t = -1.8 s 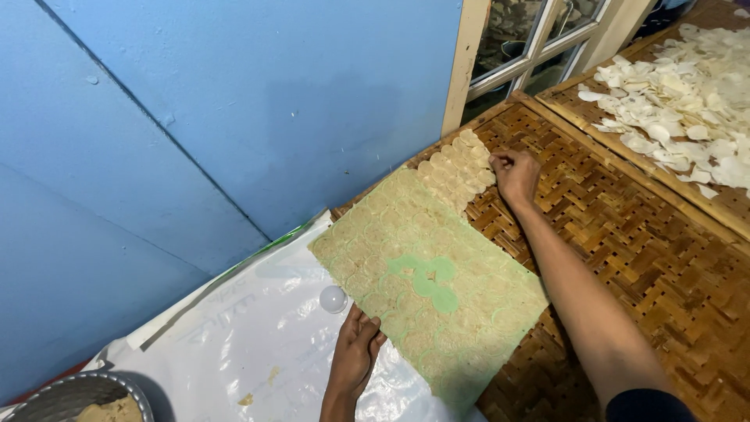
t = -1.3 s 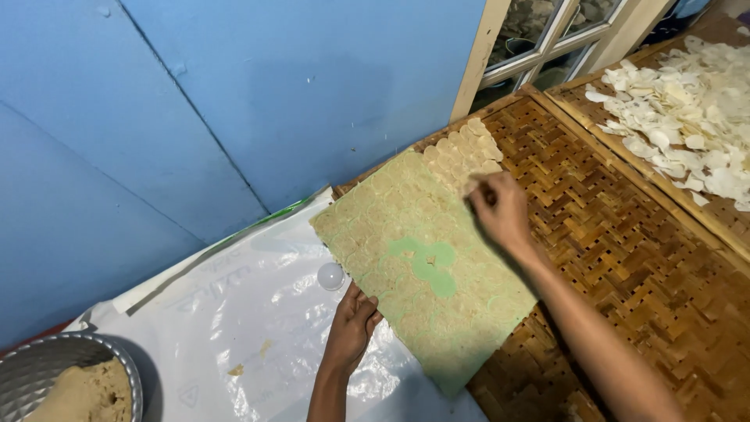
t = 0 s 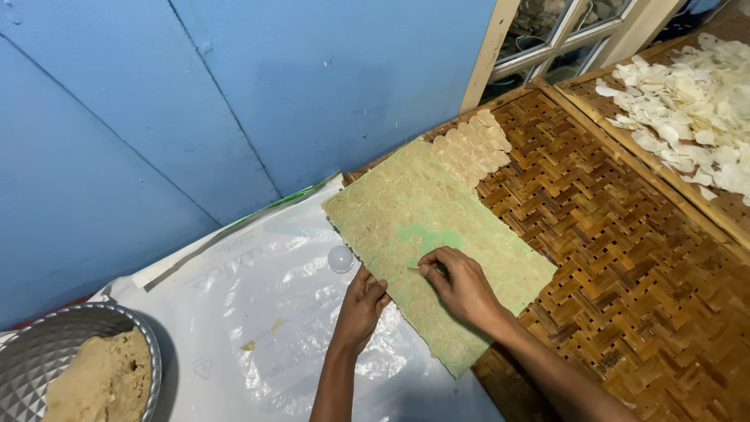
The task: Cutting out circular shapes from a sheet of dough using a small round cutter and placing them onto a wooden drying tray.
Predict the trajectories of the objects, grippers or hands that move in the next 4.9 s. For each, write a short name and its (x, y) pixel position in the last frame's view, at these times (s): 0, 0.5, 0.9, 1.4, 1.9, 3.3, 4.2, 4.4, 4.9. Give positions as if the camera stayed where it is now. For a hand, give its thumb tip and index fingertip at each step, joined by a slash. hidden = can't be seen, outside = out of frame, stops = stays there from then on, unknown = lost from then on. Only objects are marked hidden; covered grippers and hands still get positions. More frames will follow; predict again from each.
thin dough disc: (414, 268) (476, 209) (502, 172) (509, 154) stops
thin dough disc: (396, 251) (396, 251) (396, 251) (396, 251) (396, 251) hidden (401, 246) (399, 239) (471, 180)
right hand: (422, 270)/(425, 269) (475, 209)/(470, 211) (513, 168)/(510, 165) (517, 151)/(519, 153) (512, 166)/(519, 159) (402, 249)/(402, 236) (400, 251)/(403, 247) (403, 242)/(400, 239) (469, 183)/(463, 182)

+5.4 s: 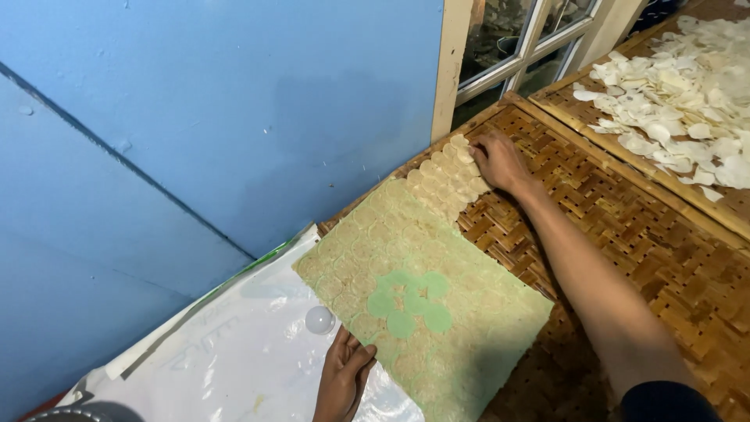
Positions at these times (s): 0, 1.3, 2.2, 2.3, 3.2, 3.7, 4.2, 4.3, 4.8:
thin dough disc: (382, 261) (382, 261) (385, 264) (386, 265) (442, 223) (484, 152) (481, 148) (482, 148) (476, 155)
right hand: (473, 151)/(475, 147) (440, 230)/(437, 223) (385, 271)/(388, 265) (384, 272)/(387, 261) (443, 225)/(441, 222) (484, 155)/(485, 151) (488, 148)/(485, 143) (489, 146)/(488, 140) (472, 183)/(473, 172)

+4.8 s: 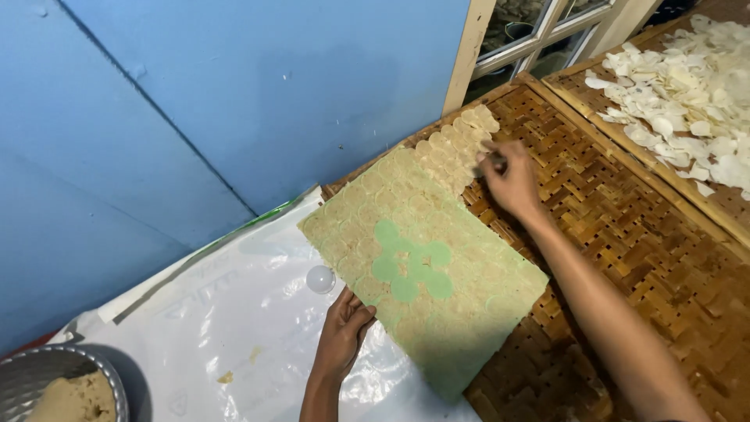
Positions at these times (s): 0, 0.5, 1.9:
green sheet covered with dough: (421, 267) (423, 267) (443, 294)
left hand: (372, 313)/(373, 276) (377, 314)/(380, 276) (385, 324)/(396, 285)
right hand: (481, 157)/(483, 146) (385, 252)/(387, 238) (403, 257)/(401, 254)

